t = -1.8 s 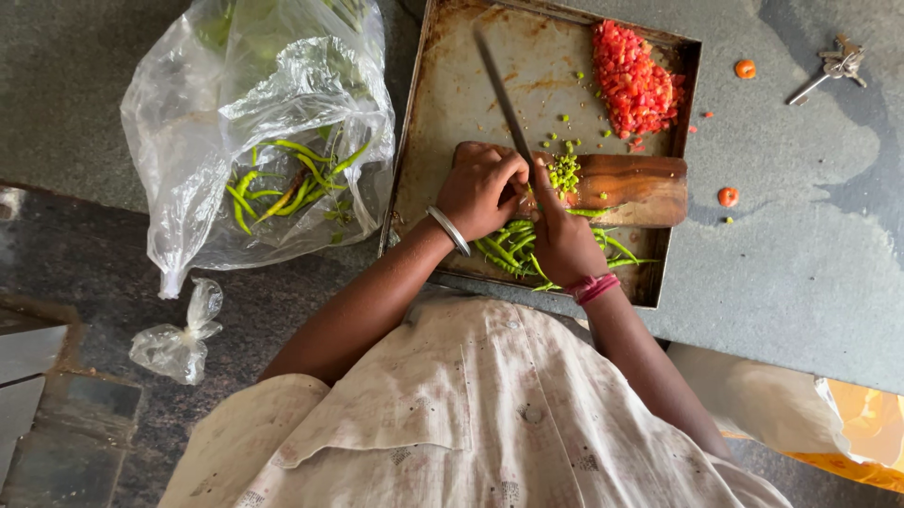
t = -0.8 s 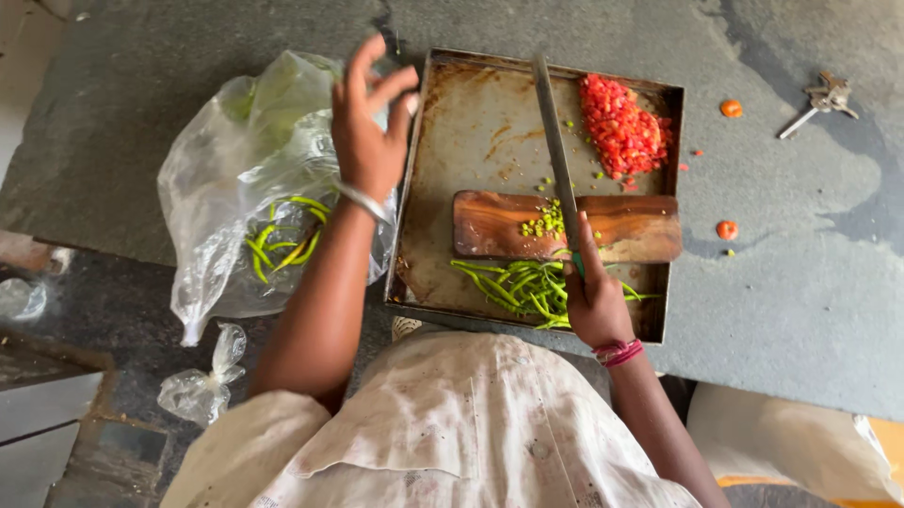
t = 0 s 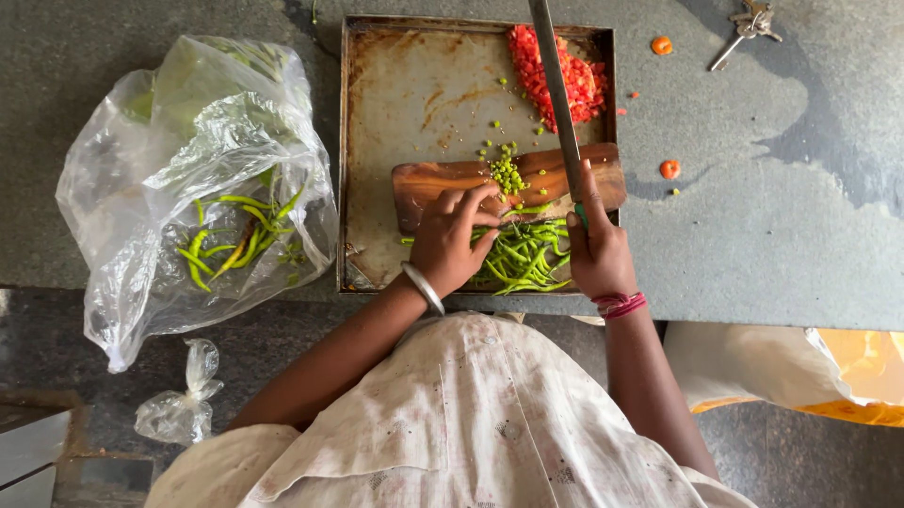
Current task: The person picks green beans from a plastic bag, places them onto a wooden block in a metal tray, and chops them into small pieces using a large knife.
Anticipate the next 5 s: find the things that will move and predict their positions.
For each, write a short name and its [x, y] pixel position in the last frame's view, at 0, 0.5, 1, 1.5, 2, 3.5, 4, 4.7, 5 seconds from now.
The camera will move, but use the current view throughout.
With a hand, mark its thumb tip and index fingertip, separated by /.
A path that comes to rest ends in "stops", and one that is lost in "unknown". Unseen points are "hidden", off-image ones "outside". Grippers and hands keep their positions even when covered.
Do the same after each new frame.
large knife with green handle: [564, 120] [573, 141] [539, 136] [472, 162] [462, 146] [467, 167] [460, 153] [463, 163] [459, 153]
curved green bean: [530, 210] [485, 194] [442, 178] [460, 199] stops
left hand: [497, 229]/[497, 185] [535, 213]/[553, 170] [441, 188]/[431, 177] [445, 205]/[444, 202] [455, 206]/[449, 206] [454, 210]/[463, 206] [452, 210]/[464, 206] [453, 203]/[462, 200] [452, 202]/[462, 196]
right hand: [571, 219]/[589, 167] [579, 248]/[600, 199] [558, 244]/[576, 190] [510, 244]/[511, 187] [489, 249]/[494, 181] [498, 250]/[494, 189] [489, 253]/[487, 187] [491, 247]/[494, 181] [481, 237]/[492, 169]

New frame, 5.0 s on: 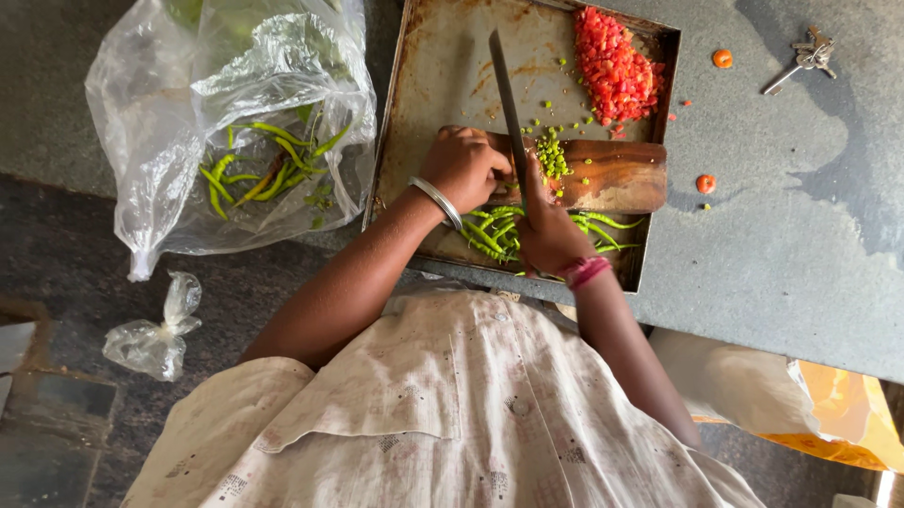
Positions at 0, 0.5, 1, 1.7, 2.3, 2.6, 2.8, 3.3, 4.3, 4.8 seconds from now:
large knife with green handle: [514, 130] [513, 141] [512, 132] [506, 141] [517, 130] [516, 127] [506, 121] [517, 114] [524, 114] [516, 109]
right hand: [517, 221]/[543, 153] [524, 232]/[538, 168] [515, 238]/[534, 176] [518, 233]/[532, 168] [535, 223]/[546, 168] [529, 223]/[547, 166] [523, 216]/[540, 160] [529, 213]/[544, 154] stops

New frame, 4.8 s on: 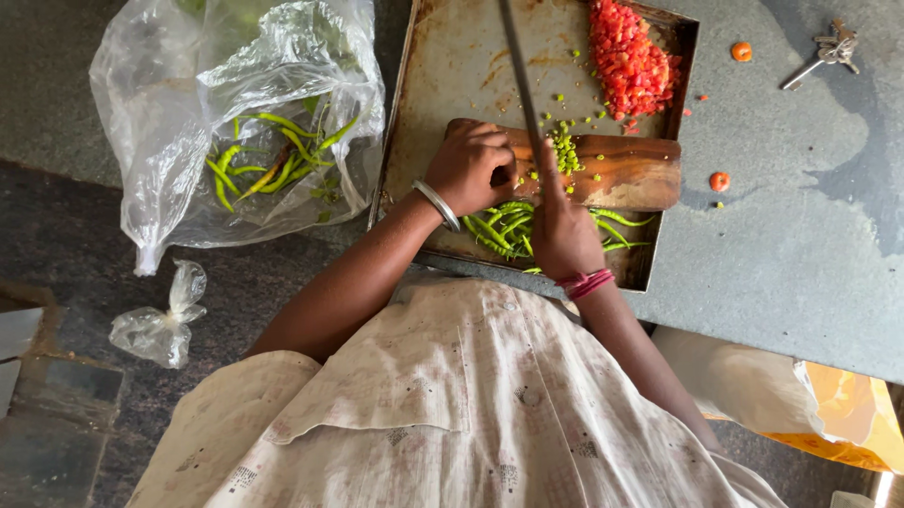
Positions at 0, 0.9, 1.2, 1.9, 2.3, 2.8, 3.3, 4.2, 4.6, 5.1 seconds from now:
large knife with green handle: [527, 102] [504, 107] [506, 111] [541, 100] [529, 110] [518, 113] [539, 116] [577, 106] [544, 145] [590, 137]
slender green bean: hidden hidden hidden hidden hidden hidden hidden hidden [515, 204] [448, 164]
left hand: [513, 182]/[505, 178] [512, 183]/[502, 178] [513, 184]/[502, 180] [510, 185]/[501, 180] [510, 186]/[499, 184] [511, 185]/[502, 180] [406, 5]/outside [508, 232]/[508, 211] [520, 218]/[505, 210] [424, 154]/[420, 152]
right hand: [539, 209]/[557, 144] [525, 212]/[539, 153] [526, 209]/[542, 150] [546, 203]/[561, 145] [543, 201]/[559, 146] [538, 203]/[551, 146] [547, 217]/[565, 161] [596, 212]/[610, 152] [568, 249]/[583, 195] [580, 240]/[606, 189]

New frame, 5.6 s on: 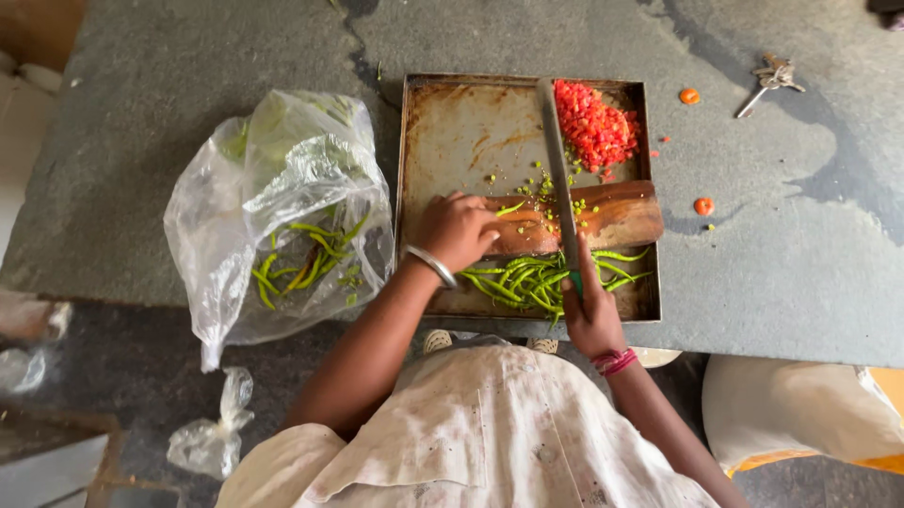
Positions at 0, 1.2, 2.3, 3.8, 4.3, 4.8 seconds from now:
large knife with green handle: [562, 190] [513, 202] [523, 198] [523, 198] [521, 196] [518, 189]
slender green bean: [506, 210] [517, 237] [524, 226] [526, 228] [522, 235] [518, 235]
left hand: [494, 232]/[493, 217] [503, 244]/[507, 235] [518, 237]/[521, 219] [520, 237]/[519, 226] [520, 239]/[516, 231] [519, 237]/[518, 233]
right hand: [568, 284]/[590, 234] [539, 288]/[536, 225] [544, 269]/[549, 215] [553, 268]/[553, 215] [554, 274]/[551, 217] [541, 273]/[549, 214]

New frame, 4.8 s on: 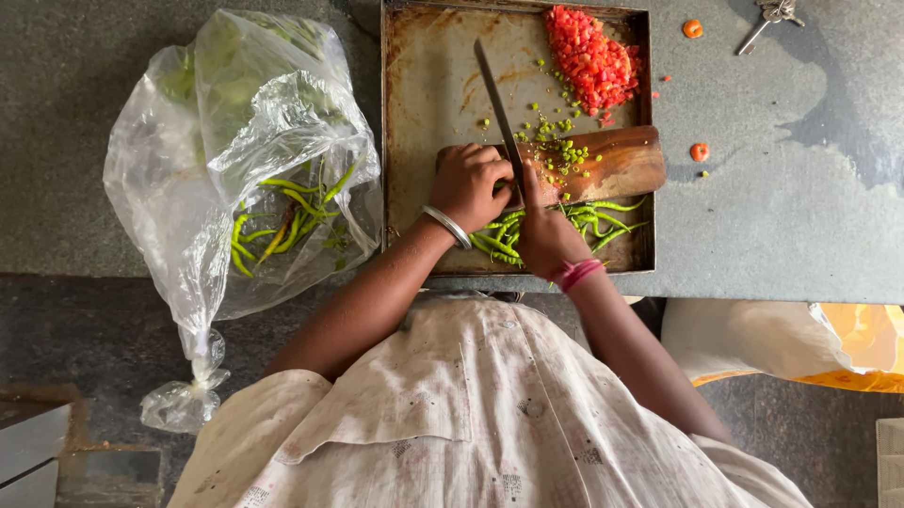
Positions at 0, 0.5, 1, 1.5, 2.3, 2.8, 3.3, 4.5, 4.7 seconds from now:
large knife with green handle: [507, 134] [505, 131] [512, 142] [504, 124] [514, 149] [512, 143] [519, 154] [528, 144] [518, 145]
right hand: [529, 227]/[539, 163] [524, 211]/[536, 152] [534, 226]/[540, 165] [530, 222]/[538, 156] [541, 223]/[543, 167] [529, 219]/[534, 162] [547, 229]/[543, 171] [549, 219]/[554, 162] [537, 227]/[542, 169]

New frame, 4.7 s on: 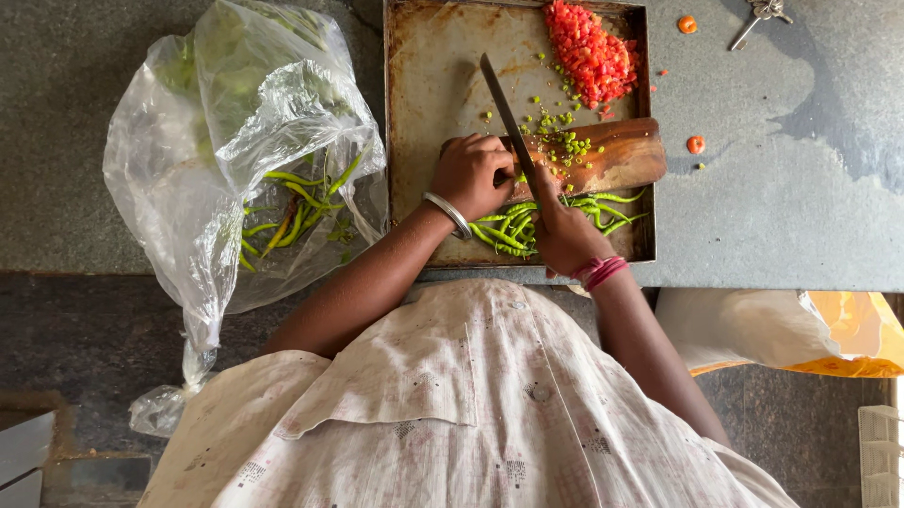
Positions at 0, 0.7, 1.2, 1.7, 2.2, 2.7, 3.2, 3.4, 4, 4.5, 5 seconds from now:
large knife with green handle: [516, 138] [517, 138] [517, 129] [510, 113] [508, 130] [509, 113] [504, 124] [508, 129] [504, 121] [501, 125] [492, 120]
right hand: [534, 219]/[540, 162] [543, 215]/[546, 159] [540, 221]/[546, 160] [533, 207]/[542, 139] [539, 227]/[540, 164] [524, 206]/[538, 144] [533, 210]/[538, 150] [537, 211]/[538, 149] [534, 205]/[537, 140] [532, 215]/[535, 152] [533, 204]/[533, 142]

